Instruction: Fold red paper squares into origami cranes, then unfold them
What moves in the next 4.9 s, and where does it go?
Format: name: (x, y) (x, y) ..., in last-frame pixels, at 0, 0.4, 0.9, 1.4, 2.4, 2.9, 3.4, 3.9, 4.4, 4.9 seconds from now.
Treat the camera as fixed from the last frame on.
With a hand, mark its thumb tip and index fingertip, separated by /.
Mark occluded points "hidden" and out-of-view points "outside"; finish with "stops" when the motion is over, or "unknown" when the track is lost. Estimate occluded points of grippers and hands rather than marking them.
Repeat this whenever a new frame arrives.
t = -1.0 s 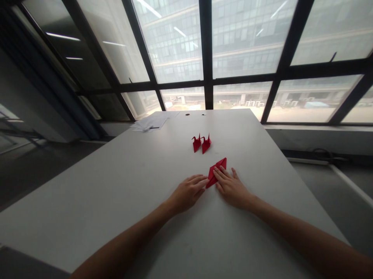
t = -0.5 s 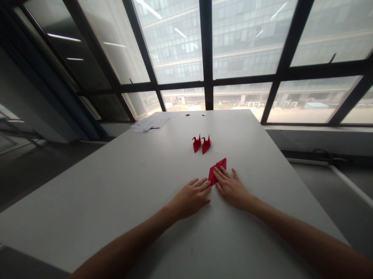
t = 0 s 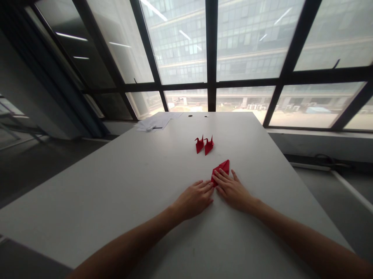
red paper being folded into a crane: (220, 173) (220, 173) (218, 176) (216, 178) (217, 180) (217, 184) (216, 183) (215, 184) stops
left hand: (213, 200)/(217, 190) (214, 200)/(217, 189) (212, 195)/(213, 194) (208, 190)/(213, 186) (208, 192)/(210, 191) (203, 186)/(210, 184) (205, 183)/(208, 181) (205, 182)/(206, 182) (205, 180)/(206, 181) (205, 184)/(206, 184)
right hand: (217, 187)/(212, 175) (217, 183)/(216, 170) (225, 173)/(222, 163) (223, 178)/(216, 170) (215, 188)/(211, 176) (217, 191)/(213, 179) (221, 184)/(215, 180) (219, 184)/(214, 175) (221, 184)/(210, 182) (219, 183)/(216, 184)

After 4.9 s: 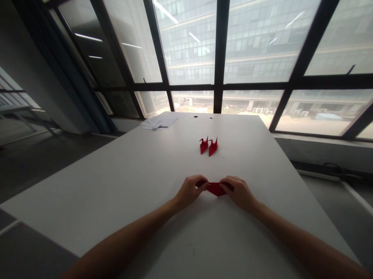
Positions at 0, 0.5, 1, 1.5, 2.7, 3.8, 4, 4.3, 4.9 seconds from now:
red paper being folded into a crane: (217, 188) (216, 191) (219, 187) (217, 183) (217, 198) (218, 204) (217, 201) (217, 199) (219, 187)
left hand: (207, 184)/(209, 185) (213, 187)/(213, 188) (205, 180)/(205, 182) (213, 186)/(216, 183) (214, 184)/(216, 187) (201, 171)/(204, 174) (200, 170)/(205, 173) (215, 186)/(217, 191) (219, 189)/(217, 193)
right hand: (222, 185)/(219, 185) (219, 186)/(217, 188) (225, 181)/(222, 185) (222, 179)/(220, 182) (211, 193)/(212, 199) (211, 200)/(212, 204) (212, 195)/(211, 200) (210, 194)/(210, 198) (219, 182)/(218, 185)

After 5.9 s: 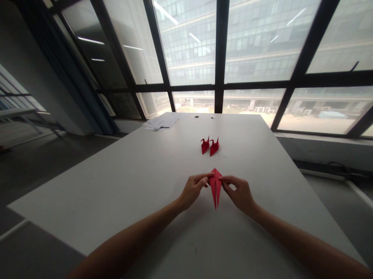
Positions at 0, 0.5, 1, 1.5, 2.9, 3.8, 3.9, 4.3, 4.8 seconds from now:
red paper being folded into a crane: (216, 184) (216, 180) (217, 181) (216, 185) (223, 178) (225, 178) (224, 179) (219, 188) (219, 189)
left hand: (210, 178)/(215, 175) (214, 181)/(207, 171) (215, 182)/(210, 178) (216, 182)/(214, 182) (216, 186)/(217, 185) (210, 184)/(215, 182) (209, 183)/(213, 181) (216, 191)/(213, 178) (217, 190)/(214, 180)
right hand: (222, 182)/(218, 180) (220, 181)/(224, 175) (220, 179)/(219, 179) (218, 183)/(217, 185) (221, 180)/(222, 179) (223, 178)/(223, 178) (223, 179)/(222, 179) (218, 190)/(217, 189) (216, 195)/(214, 193)

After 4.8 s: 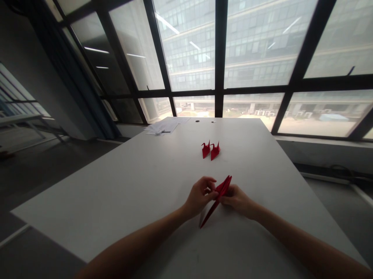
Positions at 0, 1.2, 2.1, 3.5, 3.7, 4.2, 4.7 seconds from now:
red paper being folded into a crane: (220, 194) (218, 188) (219, 191) (214, 183) (213, 184) (211, 181) (210, 181)
left hand: (219, 194)/(216, 184) (217, 187)/(214, 183) (219, 189)/(219, 195) (215, 185)/(217, 183) (216, 189)/(216, 185) (212, 184)/(213, 182) (213, 184)/(213, 182)
right hand: (218, 199)/(215, 197) (218, 188)/(215, 189) (219, 187)/(217, 188) (216, 191)/(218, 186) (217, 192)/(219, 184) (218, 192)/(220, 188) (218, 191)/(219, 190)

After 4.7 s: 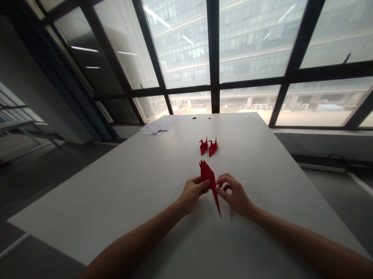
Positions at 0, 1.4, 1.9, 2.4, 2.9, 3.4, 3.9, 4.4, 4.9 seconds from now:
red paper being folded into a crane: (209, 178) (211, 182) (213, 186) (215, 186) (216, 190) (216, 192) (218, 194) stops
left hand: (211, 181)/(212, 179) (216, 191)/(216, 190) (217, 196)/(218, 194) (217, 190)/(218, 193) (216, 186)/(216, 190) (215, 185)/(214, 190) (217, 188)/(215, 192) stops

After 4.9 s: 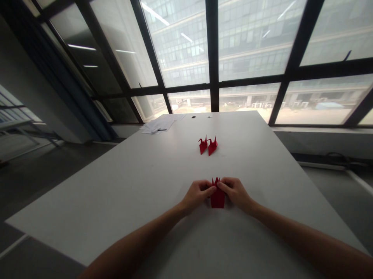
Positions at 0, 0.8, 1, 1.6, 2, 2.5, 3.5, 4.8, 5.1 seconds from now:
red paper being folded into a crane: (217, 195) (216, 190) (212, 185) (214, 186) (213, 187) (214, 184) stops
left hand: (218, 188)/(216, 191) (214, 183)/(212, 188) (210, 179)/(209, 184) (208, 178)/(210, 174) (209, 181)/(207, 179) (210, 182)/(207, 182) (209, 178)/(212, 178) (212, 183)/(211, 185) (215, 187)/(216, 184)
right hand: (217, 183)/(220, 191) (216, 183)/(215, 187) (214, 188)/(211, 184) (214, 190)/(213, 191) (214, 191)/(213, 191) (215, 190)/(214, 188) stops

